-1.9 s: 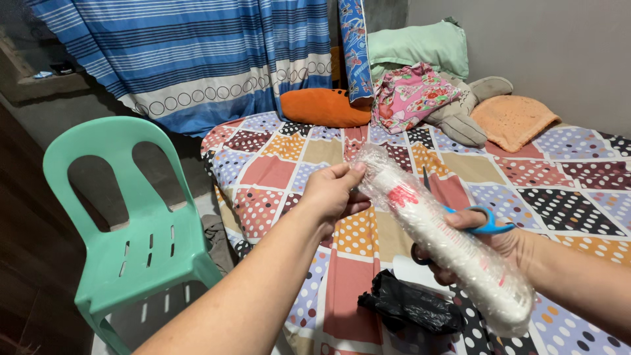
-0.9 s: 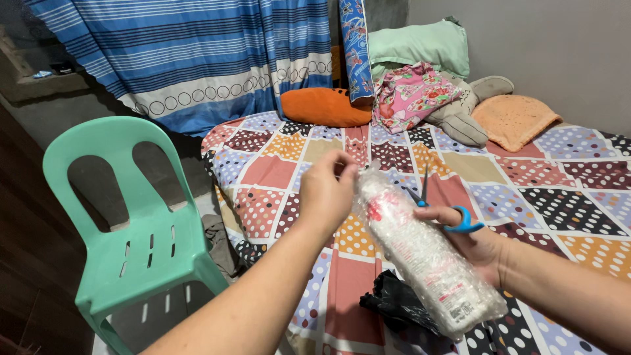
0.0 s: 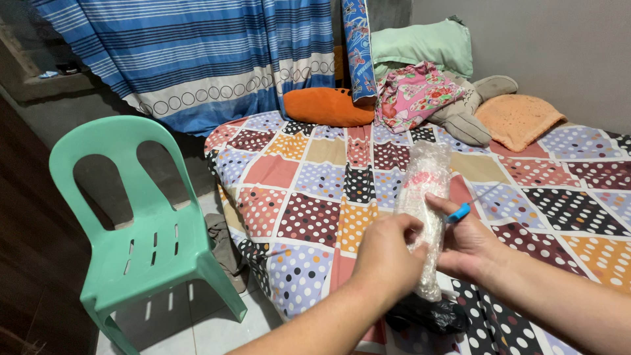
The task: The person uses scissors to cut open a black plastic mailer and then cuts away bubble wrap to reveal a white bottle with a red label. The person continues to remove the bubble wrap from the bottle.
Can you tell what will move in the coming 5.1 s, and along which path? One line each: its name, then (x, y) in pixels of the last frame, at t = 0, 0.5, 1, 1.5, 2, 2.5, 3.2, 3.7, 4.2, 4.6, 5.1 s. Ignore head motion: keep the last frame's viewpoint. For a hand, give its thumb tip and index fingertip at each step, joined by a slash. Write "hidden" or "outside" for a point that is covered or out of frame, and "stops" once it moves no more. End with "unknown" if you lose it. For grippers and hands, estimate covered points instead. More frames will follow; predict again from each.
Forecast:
bubble-wrapped white bottle with red label: (422, 215) (416, 205) (415, 202) (413, 192) (417, 182) (404, 183) (392, 196) (393, 193) (403, 233) (410, 233) (418, 254)
blue-handled scissors: (465, 207) (461, 215) (463, 200) (471, 186) (473, 191) (467, 189) (478, 186) (459, 183) (437, 185) (438, 182) (434, 195)
left hand: (427, 245)/(417, 227) (401, 216)/(399, 217) (391, 201)/(405, 218) (362, 188)/(395, 208) (396, 202)/(373, 190) (359, 190)/(358, 203) (334, 208)/(358, 225) (341, 219)/(373, 234) (383, 166)/(373, 169) (374, 163)/(378, 166) (379, 178)/(381, 185)
right hand: (425, 195)/(408, 202) (442, 193)/(434, 212) (432, 186)/(422, 196) (444, 178)/(428, 179) (454, 169)/(433, 177) (435, 178)/(422, 185) (444, 185)/(442, 189) (437, 176)/(420, 184) (408, 204)/(392, 201) (411, 206)/(396, 200) (414, 224)/(398, 219)

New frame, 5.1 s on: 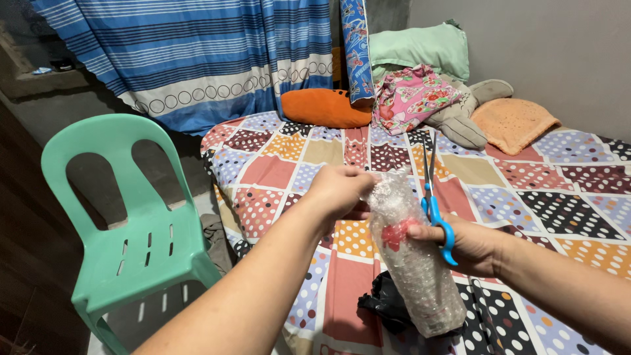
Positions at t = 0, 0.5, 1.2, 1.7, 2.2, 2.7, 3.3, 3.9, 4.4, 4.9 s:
bubble-wrapped white bottle with red label: (414, 256) (426, 260) (409, 261) (386, 250) (391, 227) (394, 235) (388, 239) (390, 247) (395, 244) (364, 256)
blue-handled scissors: (430, 197) (428, 197) (427, 196) (428, 178) (438, 169) (448, 172) (425, 167) (436, 156) (429, 152) (433, 194)
left hand: (376, 180)/(377, 187) (376, 173)/(374, 182) (379, 184)/(381, 184) (385, 188)/(379, 194) (389, 180)/(385, 186) (374, 174)/(384, 180) (369, 171)/(384, 173) (371, 161)/(378, 164) (406, 199)/(407, 193) (372, 191)/(368, 211)
right hand: (410, 226)/(394, 221) (420, 223)/(402, 233) (412, 223)/(401, 220) (402, 196)/(404, 211) (408, 189)/(413, 199) (418, 191)/(418, 196) (396, 193)/(398, 190) (404, 177)/(401, 187) (406, 182)/(401, 184) (424, 228)/(426, 208)

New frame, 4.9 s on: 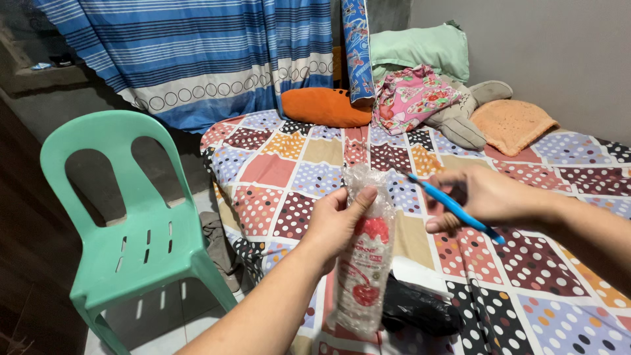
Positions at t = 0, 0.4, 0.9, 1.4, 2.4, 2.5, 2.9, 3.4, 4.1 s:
bubble-wrapped white bottle with red label: (365, 254) (359, 247) (359, 251) (377, 248) (419, 244) (422, 242) (436, 254) (431, 257) (414, 230)
blue-handled scissors: (434, 193) (438, 210) (439, 222) (459, 224) (457, 228) (460, 207) (450, 212) (448, 211) (426, 209)
left hand: (374, 190)/(369, 210) (374, 187)/(374, 197) (373, 187)/(374, 206) (392, 178)/(396, 197) (419, 168)/(436, 184) (420, 165)/(433, 174) (427, 179)/(414, 173) (382, 170)/(388, 178) (383, 186)/(375, 193)
right hand: (425, 227)/(427, 208) (428, 245)/(418, 222) (430, 255)/(452, 252) (449, 253)/(470, 258) (430, 240)/(415, 213) (424, 231)/(407, 224) (420, 247)/(415, 236) (420, 249)/(412, 238) (398, 242)/(406, 206)

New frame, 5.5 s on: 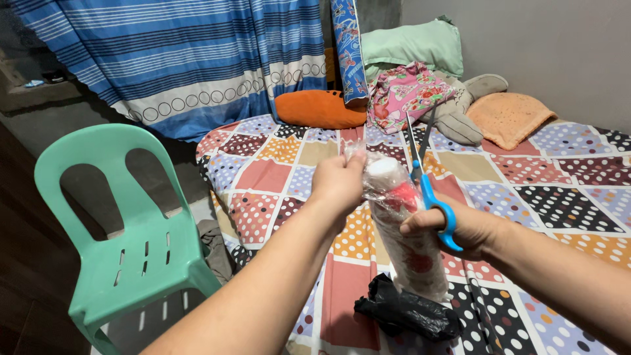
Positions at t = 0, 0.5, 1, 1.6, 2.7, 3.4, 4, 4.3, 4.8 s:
bubble-wrapped white bottle with red label: (406, 227) (372, 194) (352, 183) (366, 183) (357, 192) (370, 210) (378, 208) (364, 208) (368, 192)
blue-handled scissors: (423, 181) (421, 146) (407, 108) (409, 93) (408, 112) (396, 145) (436, 141) (418, 132) (426, 122)
left hand: (362, 152)/(366, 167) (354, 127)/(363, 140) (362, 117)/(359, 135) (369, 120)/(365, 129) (367, 119)/(366, 125) (356, 119)/(369, 123) (383, 212)/(369, 187) (375, 222)/(369, 195) (392, 209)/(358, 157)
right hand: (410, 227)/(396, 217) (386, 168)/(386, 169) (376, 137)/(381, 137) (381, 121)/(388, 118) (377, 138)/(383, 140) (364, 178)/(360, 168) (407, 140)/(390, 152) (397, 150)/(395, 157) (396, 137)/(392, 142)

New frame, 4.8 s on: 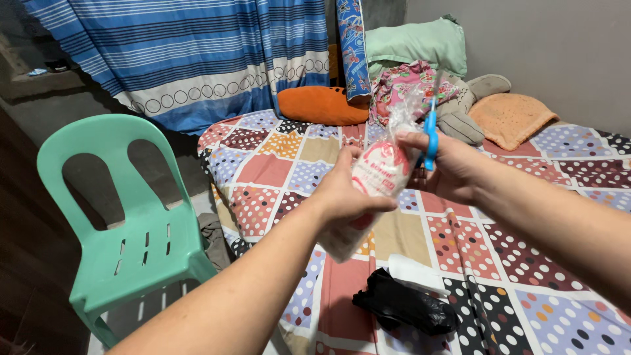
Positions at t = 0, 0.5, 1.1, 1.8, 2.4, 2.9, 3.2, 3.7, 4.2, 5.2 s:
bubble-wrapped white bottle with red label: (371, 189) (347, 181) (344, 182) (344, 184) (343, 187) (368, 199) (389, 205) (409, 182) (385, 195) (378, 205)
blue-handled scissors: (432, 120) (469, 175) (453, 179) (453, 185) (453, 189) (417, 196) (421, 192) (434, 166) (422, 171) (423, 139)
left hand: (395, 206)/(362, 154) (359, 209)/(333, 155) (350, 214)/(331, 159) (348, 217)/(334, 159) (345, 219)/(332, 163) (393, 197)/(365, 183) (383, 158)/(387, 176) (357, 128)/(361, 148) (363, 133)/(366, 146) (379, 162)/(371, 168)
right hand: (401, 135)/(396, 139) (461, 206)/(450, 180) (446, 205)/(443, 198) (453, 215)/(465, 220) (457, 217)/(467, 223) (401, 203)/(385, 212) (393, 210)/(381, 212) (421, 207)/(402, 182) (403, 195)/(392, 182) (390, 160)/(398, 145)

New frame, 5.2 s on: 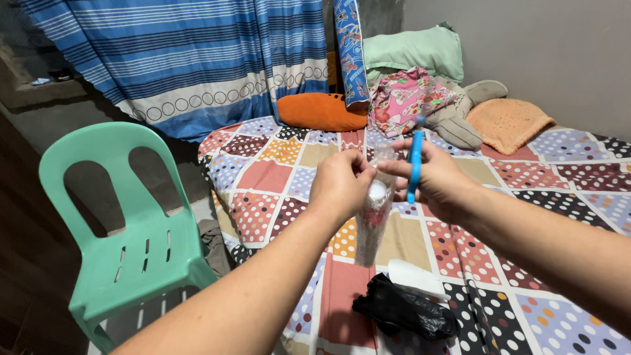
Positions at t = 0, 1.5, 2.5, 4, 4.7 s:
bubble-wrapped white bottle with red label: (375, 212) (381, 199) (374, 192) (363, 179) (378, 198)
blue-handled scissors: (417, 146) (434, 144) (440, 157) (417, 157) (408, 167)
left hand: (375, 169)/(366, 175) (351, 144)/(371, 148) (347, 159)/(359, 163) (352, 148)/(331, 158) (368, 160)/(373, 163)
right hand: (386, 166)/(393, 152) (398, 143)/(400, 144) (408, 148)/(406, 151) (399, 174)/(381, 180) (394, 172)/(369, 187)

